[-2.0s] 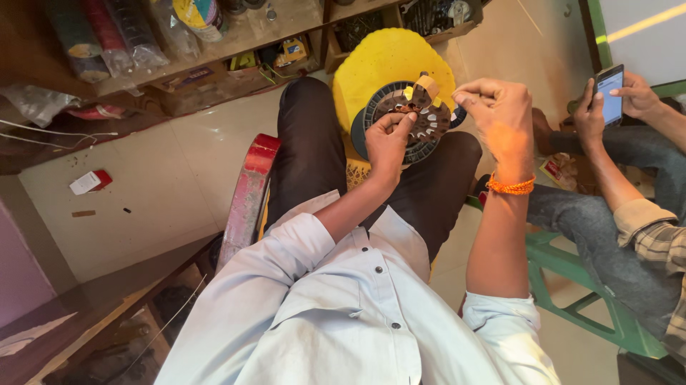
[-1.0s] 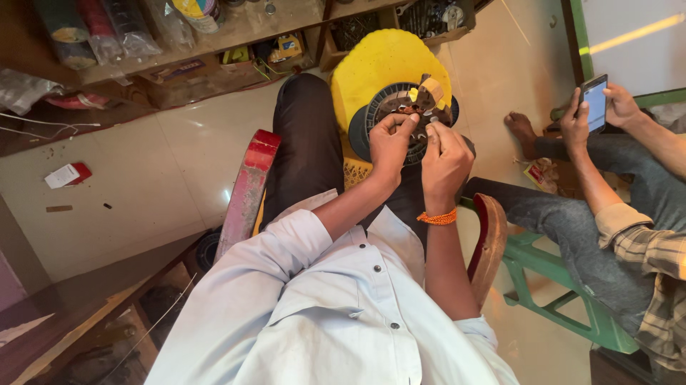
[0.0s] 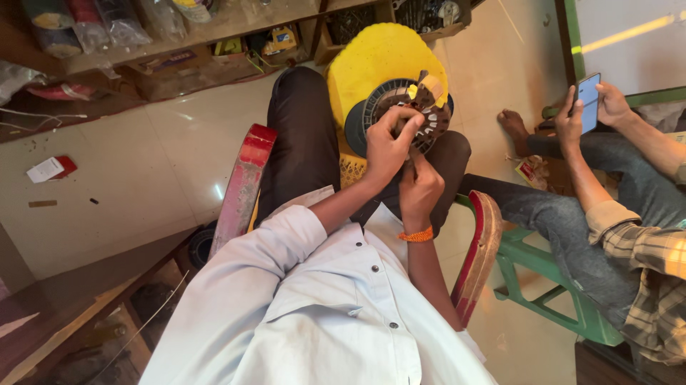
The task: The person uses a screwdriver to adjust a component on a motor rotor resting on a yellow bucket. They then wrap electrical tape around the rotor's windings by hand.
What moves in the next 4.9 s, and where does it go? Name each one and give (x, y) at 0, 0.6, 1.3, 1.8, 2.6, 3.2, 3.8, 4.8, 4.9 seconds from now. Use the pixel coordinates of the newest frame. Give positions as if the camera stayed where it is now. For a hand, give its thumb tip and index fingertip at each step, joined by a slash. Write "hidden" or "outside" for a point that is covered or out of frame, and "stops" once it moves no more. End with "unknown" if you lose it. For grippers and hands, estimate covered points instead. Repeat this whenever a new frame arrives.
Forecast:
dark slotted motor rotor with yellow tape: (419, 115) (416, 113) (417, 113) (409, 113) (413, 103) (411, 100) (412, 110) stops
left hand: (420, 119)/(420, 119) (405, 115)/(408, 114) (412, 115)/(412, 119) (403, 111)/(405, 116) (404, 99)/(402, 107) (403, 126)/(413, 118) (406, 126)/(404, 119) (403, 113)/(401, 114) (396, 110)/(391, 105)
right hand: (411, 159)/(411, 147) (436, 76)/(435, 73) (456, 94)/(451, 95) (442, 89)/(440, 90) (414, 127)/(405, 110) (411, 127)/(412, 117) (445, 104)/(444, 99) (474, 82)/(473, 79) (480, 88)/(482, 87)

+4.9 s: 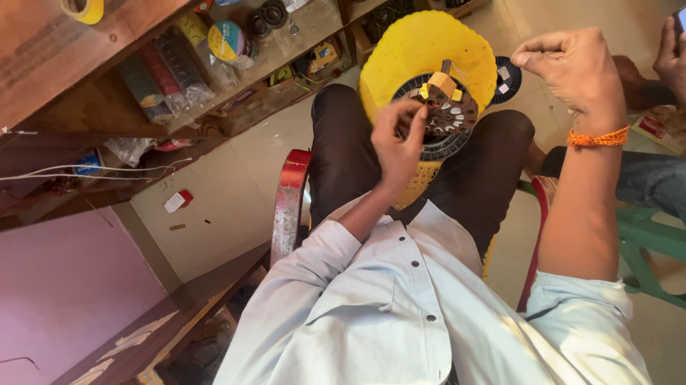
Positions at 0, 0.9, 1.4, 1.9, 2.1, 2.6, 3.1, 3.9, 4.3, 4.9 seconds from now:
dark slotted motor rotor with yellow tape: (439, 109) (444, 107) (445, 107) (447, 105) (447, 112) (445, 110) (446, 107) (453, 105) (449, 105) (446, 105)
left hand: (424, 112)/(418, 107) (440, 120)/(447, 48) (444, 115)/(452, 56) (441, 116)/(442, 63) (436, 132)/(437, 118) (456, 142)/(454, 133) (443, 121)/(444, 113) (445, 107)/(449, 108) (442, 107)/(441, 110) (449, 108)/(450, 70)
right hand: (524, 63)/(528, 60) (500, 44)/(498, 40) (478, 102)/(480, 102) (439, 148)/(439, 145) (450, 158)/(454, 152) (486, 141)/(485, 135) (444, 88)/(452, 81) (478, 63)/(473, 62) (490, 72)/(490, 69) (488, 72)/(490, 68)

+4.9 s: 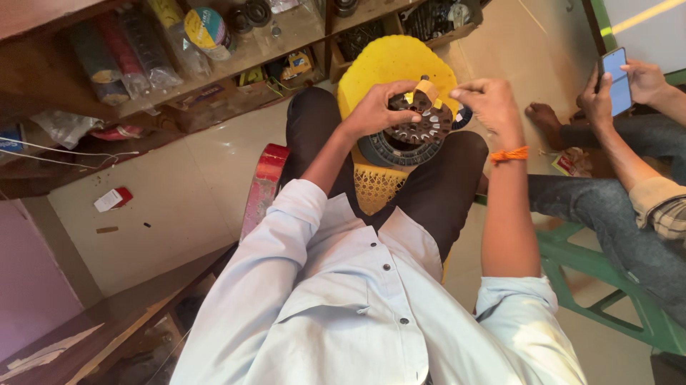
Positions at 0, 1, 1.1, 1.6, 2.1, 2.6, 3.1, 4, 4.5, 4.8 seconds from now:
left hand: (419, 121)/(422, 87) (422, 110)/(429, 88) (422, 111)/(430, 90) (407, 116)/(412, 91) (412, 105)/(409, 88) (424, 115)/(420, 65) (432, 107)/(444, 80) (424, 102)/(416, 50) (420, 104)/(398, 49) (417, 103)/(386, 42)
right hand: (453, 94)/(454, 92) (423, 123)/(425, 120) (416, 138)/(416, 134) (426, 139)/(421, 129) (425, 134)/(422, 123) (424, 135)/(423, 123) (421, 138)/(420, 125) (418, 137)/(418, 125) (425, 138)/(425, 123) (424, 137)/(424, 123)

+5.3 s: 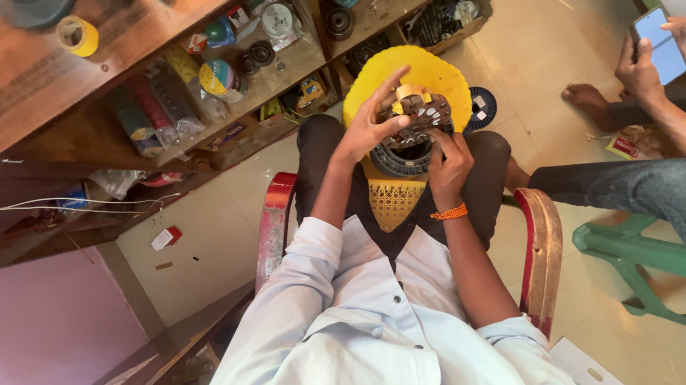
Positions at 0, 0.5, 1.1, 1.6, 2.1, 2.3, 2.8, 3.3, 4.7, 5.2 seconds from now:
dark slotted motor rotor with yellow tape: (416, 118) (416, 120) (416, 125) (418, 130) (422, 125) (423, 125) (420, 123) (424, 122) stops
left hand: (409, 122)/(402, 69) (413, 115)/(379, 58) (411, 139)/(415, 106) (428, 143)/(427, 137) (424, 131)/(425, 133) (422, 126)/(423, 129) (428, 129)/(400, 57) (425, 132)/(423, 76) (428, 125)/(429, 125) (426, 123)/(415, 125)
right hand: (437, 142)/(432, 128) (435, 146)/(430, 132) (426, 160)/(422, 149) (435, 97)/(433, 90) (438, 82)/(436, 79) (476, 82)/(476, 82) (481, 46)/(479, 45) (472, 100)/(470, 103) (450, 81)/(438, 77) (455, 92)/(454, 86)

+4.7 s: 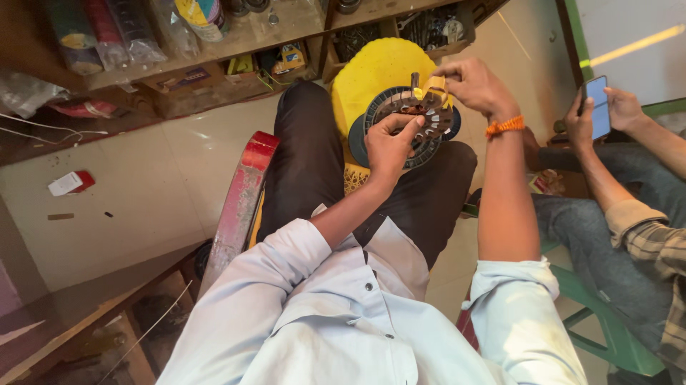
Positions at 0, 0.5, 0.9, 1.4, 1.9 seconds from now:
left hand: (421, 119)/(419, 120) (419, 117)/(407, 116) (418, 117)/(411, 49) (421, 113)/(413, 44) (415, 122)/(413, 68)
right hand: (441, 85)/(431, 78) (443, 96)/(442, 91) (473, 77)/(474, 75) (463, 118)/(458, 117) (422, 150)/(421, 141)

